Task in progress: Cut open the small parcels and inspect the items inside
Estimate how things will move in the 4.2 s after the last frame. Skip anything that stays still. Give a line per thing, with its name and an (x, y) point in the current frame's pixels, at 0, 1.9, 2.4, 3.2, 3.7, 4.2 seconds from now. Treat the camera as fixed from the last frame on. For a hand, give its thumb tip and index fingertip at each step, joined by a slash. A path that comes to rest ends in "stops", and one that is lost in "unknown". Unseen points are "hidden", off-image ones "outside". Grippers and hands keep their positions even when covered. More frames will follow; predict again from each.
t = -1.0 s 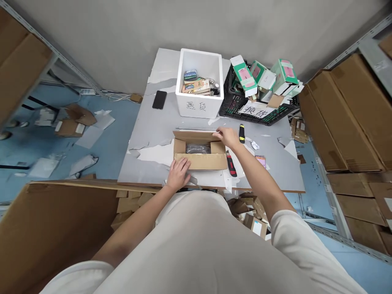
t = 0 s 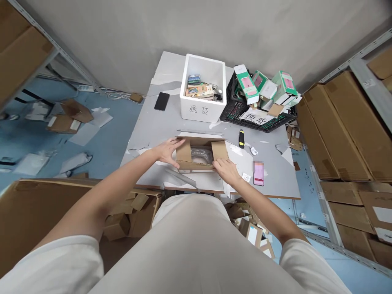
larger brown cardboard box: (201, 154) (205, 153) (204, 155) (209, 154) stops
clear safety goggles: hidden (198, 153) (202, 155) (217, 161) (213, 158) (218, 151)
clear plastic bag: (201, 154) (195, 152) (199, 157) (216, 173) (213, 168) (214, 161)
left hand: (177, 170)/(185, 141) (184, 163)/(186, 140) (181, 159)/(179, 141) (212, 162)/(205, 168) (202, 170)/(200, 170) (204, 168)/(192, 167)
right hand: (214, 168)/(213, 165) (205, 155)/(209, 153) unknown

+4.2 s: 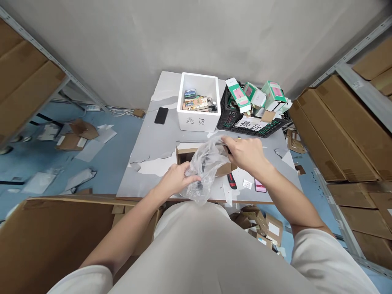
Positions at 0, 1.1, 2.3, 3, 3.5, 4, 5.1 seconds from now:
clear safety goggles: (211, 159) (221, 147) (209, 164) (208, 162) (209, 161) (207, 160) (207, 157)
clear plastic bag: (206, 169) (156, 166) stops
left hand: (199, 177)/(188, 176) (152, 170)/(139, 165) (193, 178)/(181, 152) (188, 172)/(190, 152) (195, 176)/(188, 151) (181, 156)/(189, 160) (188, 169)/(186, 153)
right hand: (228, 147)/(225, 143) (243, 142)/(241, 136) (235, 164)/(234, 151) (228, 175)/(232, 159) (229, 174)/(231, 158) (230, 173)/(228, 152) (228, 166)/(224, 145)

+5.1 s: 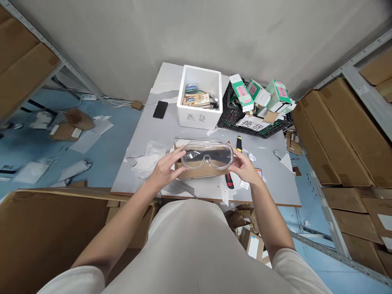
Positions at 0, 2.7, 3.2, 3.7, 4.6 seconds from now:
larger brown cardboard box: (202, 161) (194, 162) (311, 239) (257, 272) hidden
clear safety goggles: (207, 156) (195, 92) stops
clear plastic bag: (149, 160) (165, 164) (260, 205) (261, 233) hidden
left hand: (186, 168)/(185, 152) (179, 176)/(174, 170) (262, 228)/(260, 207) (261, 264)/(257, 246) (167, 216)/(165, 209)
right hand: (229, 168)/(226, 145) (213, 182)/(219, 174) unknown

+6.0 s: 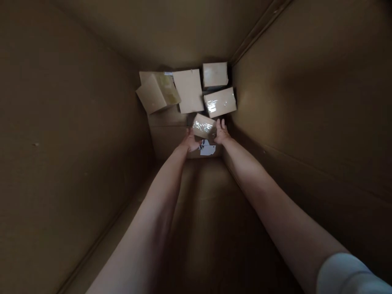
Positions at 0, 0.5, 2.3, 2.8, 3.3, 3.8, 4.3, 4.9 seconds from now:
small taped parcel with white label: (204, 127) (205, 137) hidden outside outside outside outside outside

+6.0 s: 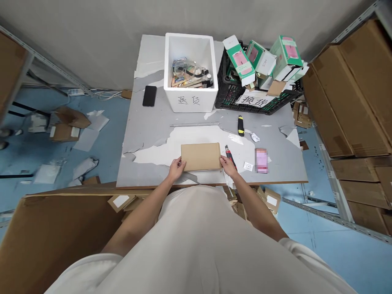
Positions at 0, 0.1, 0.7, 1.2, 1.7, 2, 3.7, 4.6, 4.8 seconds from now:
red and black utility knife: (230, 157) (230, 157) (230, 157) (229, 155) (220, 137) (196, 155) hidden (234, 165) (233, 165)
left hand: (185, 162)/(184, 158) (184, 162)/(183, 158) (184, 167)/(183, 161) (189, 165)/(182, 155) (192, 171)/(199, 164) (190, 170)/(199, 164) (201, 169)/(202, 153) (199, 170)/(201, 144) (199, 169)/(200, 144)
right hand: (219, 159)/(217, 156) (220, 159)/(218, 156) (221, 164)/(219, 161) (227, 155)/(226, 158) (223, 149)/(220, 139) (202, 159)/(193, 154) unknown

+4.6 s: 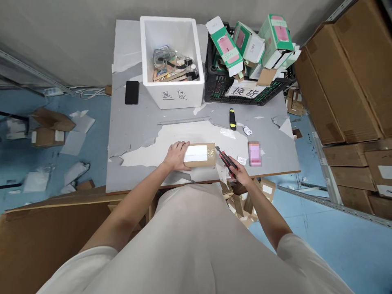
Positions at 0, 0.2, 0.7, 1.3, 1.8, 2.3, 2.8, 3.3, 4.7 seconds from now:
small taped parcel with white label: (195, 154) (195, 155) (194, 154) (195, 154) (194, 153) (193, 155) (193, 155) (190, 154) (186, 153)
red and black utility knife: (226, 161) (225, 161) (226, 160) (226, 168) (234, 167) (225, 160) (222, 160) (219, 148) (207, 169)
left hand: (190, 169)/(190, 143) (190, 169)/(189, 143) (190, 167)/(189, 142) (191, 167)/(189, 141) (191, 170)/(188, 141) (183, 148)/(182, 136) (173, 147)/(175, 145) (168, 158)/(170, 156) (176, 137)/(177, 132)
right hand: (229, 166)/(228, 156) (228, 166)/(228, 156) (228, 166)/(227, 156) (228, 174)/(223, 164) (236, 174)/(234, 166) (223, 165)/(224, 163) (221, 165)/(222, 162) (217, 152)/(219, 149) (206, 172)/(208, 168)

